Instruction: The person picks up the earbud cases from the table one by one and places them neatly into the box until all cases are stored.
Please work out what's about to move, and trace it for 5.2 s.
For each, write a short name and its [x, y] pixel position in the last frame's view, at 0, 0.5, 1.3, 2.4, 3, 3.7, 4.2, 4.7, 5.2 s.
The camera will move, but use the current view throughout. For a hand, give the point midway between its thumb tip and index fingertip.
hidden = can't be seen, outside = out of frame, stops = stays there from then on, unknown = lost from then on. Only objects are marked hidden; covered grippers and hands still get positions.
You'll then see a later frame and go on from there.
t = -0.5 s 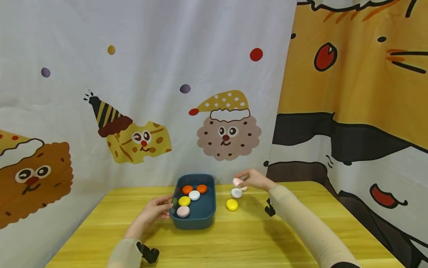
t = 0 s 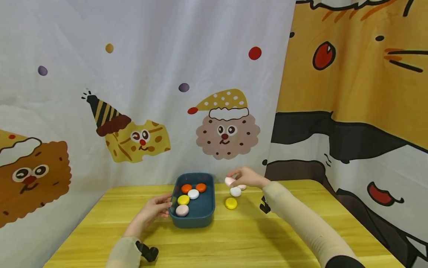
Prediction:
pink earbud case: [230, 181] [223, 184] [214, 186] [207, 190] [203, 192] [199, 201] [196, 208] [195, 214] [195, 214]
right hand: [229, 183] [223, 186] [213, 189] [204, 192] [200, 195] [197, 204] [195, 210] [195, 207] [208, 194]

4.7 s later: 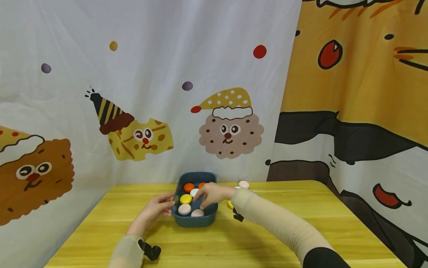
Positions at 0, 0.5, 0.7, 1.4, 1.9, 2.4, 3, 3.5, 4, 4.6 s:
yellow earbud case: [231, 204] [231, 204] [231, 204] [231, 204] [231, 204] [234, 203] [233, 202] [233, 202] [235, 200] [237, 191]
right hand: [198, 206] [210, 193] [218, 191] [231, 196] [234, 200] [233, 202] [232, 205] [232, 205] [234, 201] [235, 193]

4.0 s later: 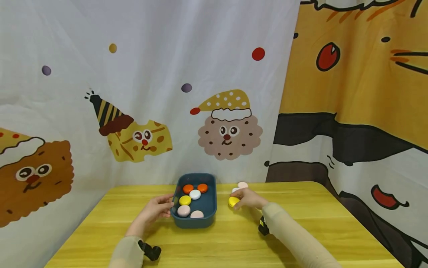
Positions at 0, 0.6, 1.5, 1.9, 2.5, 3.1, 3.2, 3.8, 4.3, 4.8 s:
yellow earbud case: [233, 201] [235, 192] [233, 183] [231, 182] [222, 183] [213, 185] [212, 186] [206, 188] [201, 190] [198, 191]
right hand: [233, 203] [234, 194] [232, 185] [230, 184] [221, 185] [211, 187] [210, 187] [204, 190] [199, 193] [196, 194]

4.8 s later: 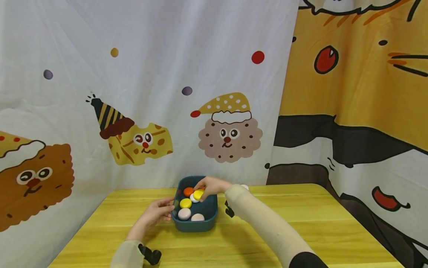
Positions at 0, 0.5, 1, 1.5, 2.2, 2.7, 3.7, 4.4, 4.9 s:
yellow earbud case: [199, 194] [196, 194] [194, 195] [194, 199] [198, 206] stops
right hand: [197, 197] [196, 197] [193, 198] [194, 201] [195, 201] [205, 183] [235, 183] [238, 195] [236, 196]

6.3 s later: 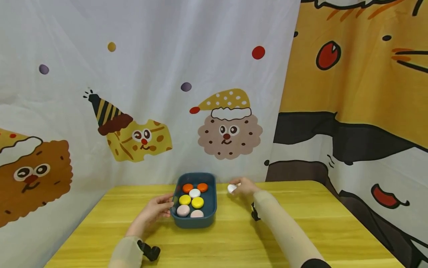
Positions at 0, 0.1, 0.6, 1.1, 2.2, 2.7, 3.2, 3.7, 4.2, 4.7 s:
white earbud case: [232, 188] [232, 186] [230, 179] [230, 173] [224, 173] [218, 175] [211, 179] [207, 182] [205, 185] [207, 190]
right hand: [233, 190] [232, 189] [231, 180] [230, 175] [223, 174] [218, 176] [211, 180] [207, 183] stops

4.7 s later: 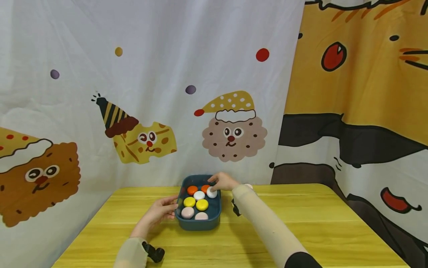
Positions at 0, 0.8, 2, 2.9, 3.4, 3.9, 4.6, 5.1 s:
pink earbud case: [249, 186] [249, 186] [247, 188] [246, 188] [246, 188] [246, 188] [247, 184] [249, 177]
right hand: [210, 187] [237, 177] [248, 186] [247, 189] [246, 189] [247, 188] [248, 185] [250, 177]

